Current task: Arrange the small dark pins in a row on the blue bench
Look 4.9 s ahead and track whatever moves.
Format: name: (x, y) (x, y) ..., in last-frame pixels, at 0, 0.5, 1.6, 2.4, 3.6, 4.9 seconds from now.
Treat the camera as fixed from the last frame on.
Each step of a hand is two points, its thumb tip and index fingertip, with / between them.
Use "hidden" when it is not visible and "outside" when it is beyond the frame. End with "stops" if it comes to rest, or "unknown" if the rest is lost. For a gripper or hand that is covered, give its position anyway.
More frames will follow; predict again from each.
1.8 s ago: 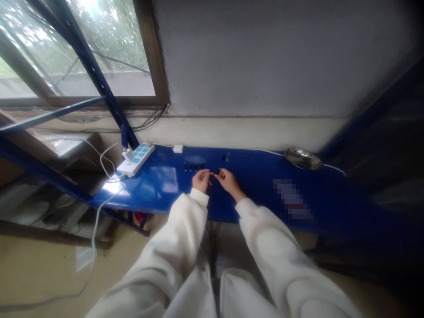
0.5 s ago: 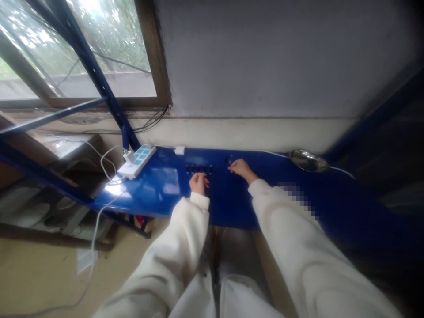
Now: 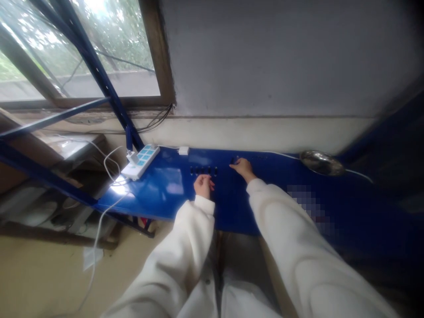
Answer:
small dark pin: (233, 162) (230, 164) (226, 175) (232, 173) (230, 177) (221, 172)
left hand: (208, 177)/(210, 178) (215, 178)/(214, 174) (224, 180)/(225, 175) (223, 179)/(223, 174) (227, 181)/(226, 177) (210, 174)/(213, 179)
right hand: (230, 166)/(235, 164) (229, 165)/(230, 165) (231, 176)/(228, 172) (235, 174)/(232, 170) (233, 177)/(230, 169) (220, 176)/(222, 173)

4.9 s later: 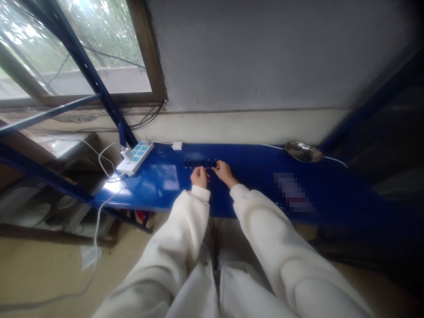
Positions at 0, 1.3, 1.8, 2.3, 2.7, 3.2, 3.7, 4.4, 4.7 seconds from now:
left hand: (203, 166)/(206, 171) (209, 168)/(210, 173) (209, 169)/(210, 174) (207, 168)/(209, 173) (207, 168)/(209, 173) (208, 168)/(209, 173) (213, 169)/(210, 170) stops
right hand: (213, 168)/(214, 166) (230, 169)/(229, 167) (254, 169)/(263, 162) (235, 166)/(235, 161) (215, 170)/(217, 167) (213, 168)/(215, 168) (216, 172)/(215, 172) (221, 168)/(221, 174) (221, 168)/(222, 175)

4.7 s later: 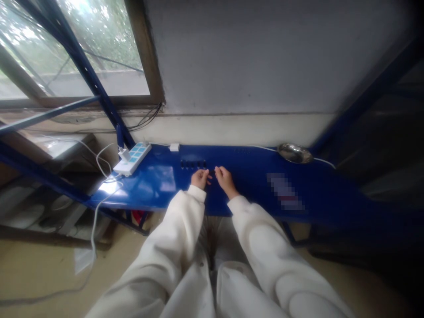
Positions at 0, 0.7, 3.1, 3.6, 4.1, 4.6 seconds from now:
left hand: (209, 169)/(209, 174) (205, 168)/(207, 180) (205, 169)/(205, 174) (204, 167)/(206, 176) stops

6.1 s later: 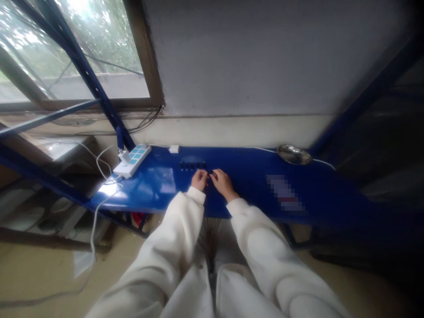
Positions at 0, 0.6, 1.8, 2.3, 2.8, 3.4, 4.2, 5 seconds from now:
small dark pin: (205, 165) (205, 165) (205, 165) (205, 165) (205, 165) (206, 166) (213, 167) (213, 173)
small dark pin: (209, 174) (223, 157) stops
right hand: (212, 175)/(211, 175) (222, 159)/(223, 160) (223, 159)/(222, 159) (223, 159)/(222, 159) (224, 161)/(225, 158) (207, 171)/(206, 167) (213, 170)/(211, 167) (214, 175)/(209, 171)

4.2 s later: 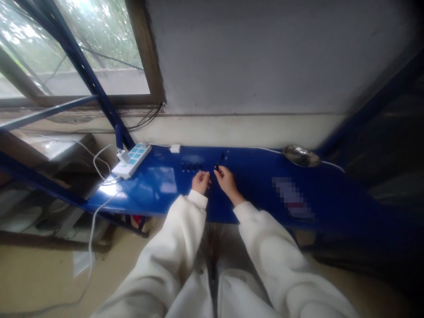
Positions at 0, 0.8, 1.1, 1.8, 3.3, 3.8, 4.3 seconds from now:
small dark pin: (216, 168) (216, 175) (217, 172) (211, 176) (223, 159) stops
right hand: (215, 171)/(214, 168) (216, 176)/(212, 172) (220, 174)/(216, 171) (212, 179)/(210, 179) (223, 162)/(224, 163) stops

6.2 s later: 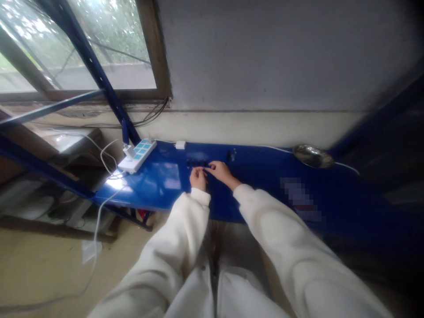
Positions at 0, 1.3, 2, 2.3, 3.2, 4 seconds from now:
small dark pin: (205, 164) (205, 164) (203, 165) (203, 166) (222, 172) (220, 175)
left hand: (202, 171)/(203, 169) (198, 171)/(198, 169) (199, 171)/(198, 169) (199, 171)/(198, 169) (214, 170)/(213, 167) (211, 168)/(212, 178)
right hand: (206, 169)/(208, 165) (204, 167)/(204, 164) (203, 167)/(204, 166) (203, 166)/(205, 166) (222, 174)/(221, 172) (221, 173)/(221, 173)

